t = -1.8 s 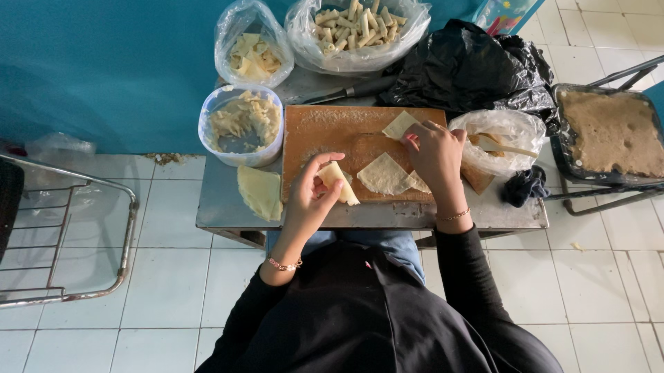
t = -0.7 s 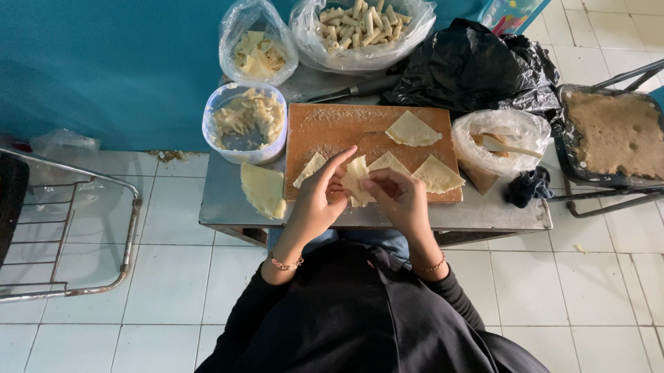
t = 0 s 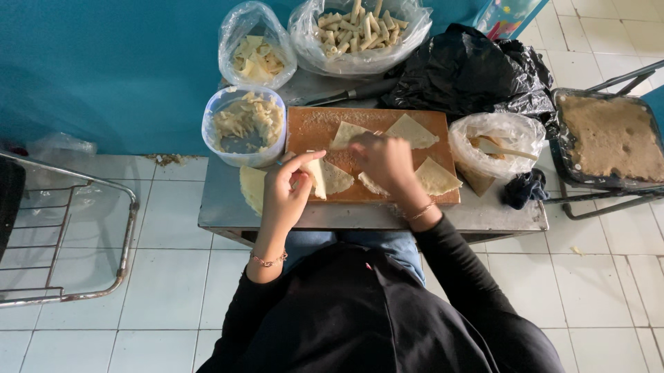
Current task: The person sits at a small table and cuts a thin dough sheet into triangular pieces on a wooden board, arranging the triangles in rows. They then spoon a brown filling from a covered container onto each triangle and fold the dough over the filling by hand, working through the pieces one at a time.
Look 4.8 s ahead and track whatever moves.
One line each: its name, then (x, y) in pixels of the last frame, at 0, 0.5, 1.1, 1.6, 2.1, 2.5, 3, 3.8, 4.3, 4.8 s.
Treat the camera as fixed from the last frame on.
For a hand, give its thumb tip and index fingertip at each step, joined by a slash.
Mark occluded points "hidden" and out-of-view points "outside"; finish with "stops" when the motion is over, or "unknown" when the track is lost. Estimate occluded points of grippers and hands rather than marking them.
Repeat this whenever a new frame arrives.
thin bunch of dough wrappers: (314, 176) (304, 165) (258, 183) (264, 195) (256, 195) stops
left hand: (307, 176)/(323, 153) (298, 175)/(314, 152) (248, 172)/(257, 156) (261, 177)/(261, 160) (223, 133)/(226, 128) (229, 148)/(209, 117) (249, 164)/(223, 122) (253, 168)/(233, 124) (249, 168)/(230, 124) (230, 144)/(202, 118)
right hand: (354, 142)/(355, 139) (343, 155)/(341, 139) (271, 186)/(273, 175) (274, 199)/(273, 169) (289, 179)/(292, 156) (291, 181)/(289, 153) (308, 169)/(298, 150) (262, 166)/(255, 142) (259, 164)/(252, 142) (355, 154)/(350, 130)

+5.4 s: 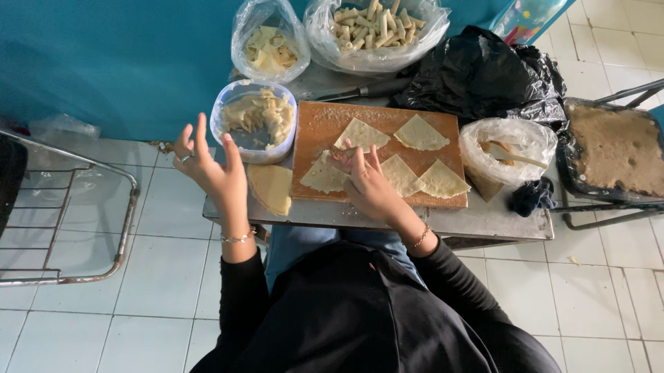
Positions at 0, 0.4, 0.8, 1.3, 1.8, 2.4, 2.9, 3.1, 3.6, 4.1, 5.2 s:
left hand: (229, 133)/(207, 112) (310, 173)/(313, 156) (327, 198)/(328, 177) (327, 198)/(328, 179) (326, 202)/(324, 179) (329, 198)/(328, 177) (388, 212)/(392, 188) (385, 212)/(390, 189) (384, 210)/(388, 191) (384, 212)/(390, 189) (419, 217)/(425, 188)
right hand: (348, 177)/(345, 147) (340, 188)/(332, 175) (354, 180)/(340, 162) (332, 193)/(325, 166) (324, 208)/(327, 176) (389, 166)/(388, 151) (403, 189)/(397, 165) (395, 193)/(397, 168) (388, 190)/(392, 157) (384, 213)/(386, 176) (470, 178)/(454, 155)

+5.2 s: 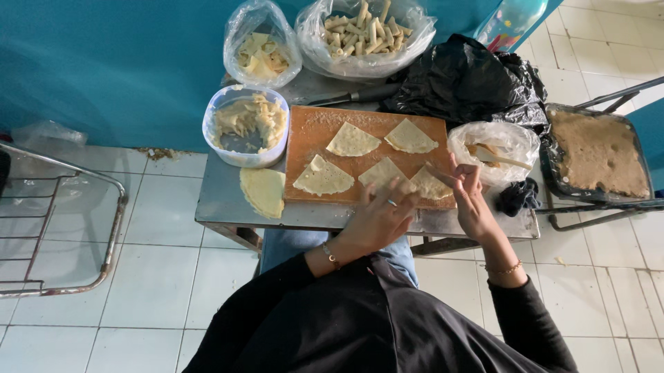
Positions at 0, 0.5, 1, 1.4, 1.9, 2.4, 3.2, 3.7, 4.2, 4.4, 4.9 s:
right hand: (459, 180)/(443, 158) (426, 204)/(432, 171) (428, 208)/(428, 174) (417, 207)/(422, 172) (412, 204)/(431, 173) (425, 200)/(433, 170) (412, 209)/(425, 187) (427, 208)/(447, 178) (423, 122)/(402, 109) (403, 131)/(400, 103) (409, 138)/(411, 115)

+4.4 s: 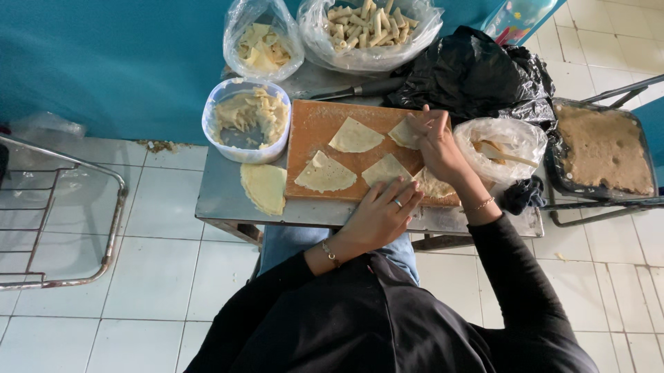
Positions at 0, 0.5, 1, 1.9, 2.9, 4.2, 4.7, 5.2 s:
left hand: (408, 220)/(420, 191) (408, 220)/(420, 192) (408, 220)/(420, 191) (408, 220)/(420, 192) (408, 219)/(420, 191) (409, 218)/(421, 191) (390, 221)/(400, 197) (324, 210)/(316, 181)
right hand: (407, 127)/(404, 98) (413, 134)/(414, 110) (406, 138)/(401, 109) (413, 132)/(412, 106) (394, 149)/(400, 130) (417, 148)/(415, 129) (398, 164)/(388, 144) (317, 206)/(316, 177)

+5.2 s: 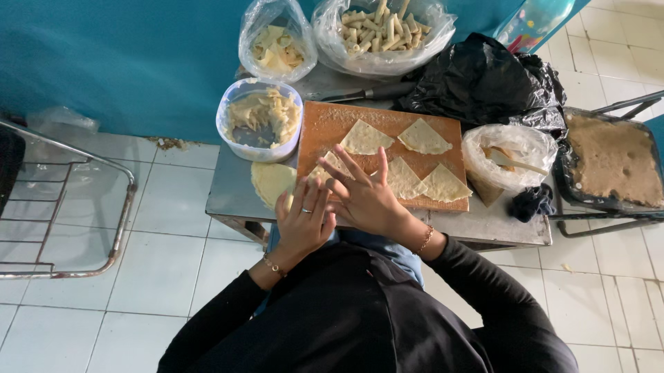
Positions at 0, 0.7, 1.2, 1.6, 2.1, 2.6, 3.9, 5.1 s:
left hand: (330, 212)/(324, 182) (331, 211)/(325, 182) (330, 208)/(328, 183) (333, 208)/(328, 184) (332, 206)/(331, 182) (333, 206)/(327, 183) (375, 172)/(361, 147) (377, 177)/(363, 156)
right hand: (324, 206)/(323, 178) (319, 215)/(323, 179) (330, 201)/(341, 166) (322, 219)/(320, 180) (311, 227)/(319, 179) (360, 180)/(371, 145) (372, 149)/(366, 119) (346, 157)/(346, 127)

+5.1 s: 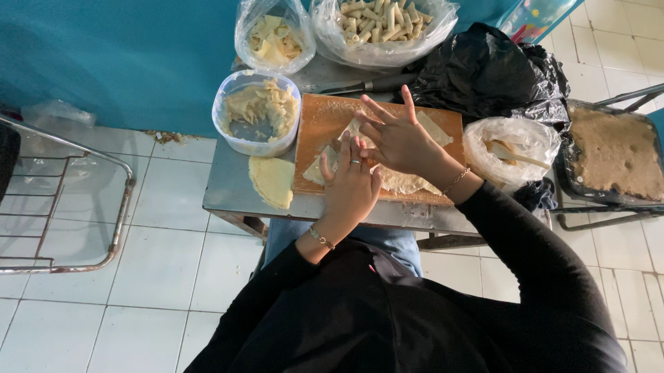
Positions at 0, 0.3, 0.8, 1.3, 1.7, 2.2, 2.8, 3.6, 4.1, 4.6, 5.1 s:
left hand: (377, 171)/(363, 150) (378, 171)/(360, 143) (377, 171)/(365, 148) (373, 154)/(364, 146) (402, 157)/(406, 132) (402, 157)/(407, 129) (403, 159)/(403, 152) (403, 155)/(411, 127) (414, 156)/(410, 130) (397, 203)/(392, 175) (385, 216)/(387, 192)
right hand: (345, 151)/(346, 120) (358, 144)/(368, 107) (352, 164)/(356, 132) (417, 114)/(416, 96) (431, 117)/(435, 97) (417, 144)/(423, 112) (406, 156)/(403, 129) (413, 151)/(417, 110) (410, 153)/(425, 118) (332, 153)/(315, 113) (295, 169)/(280, 127)

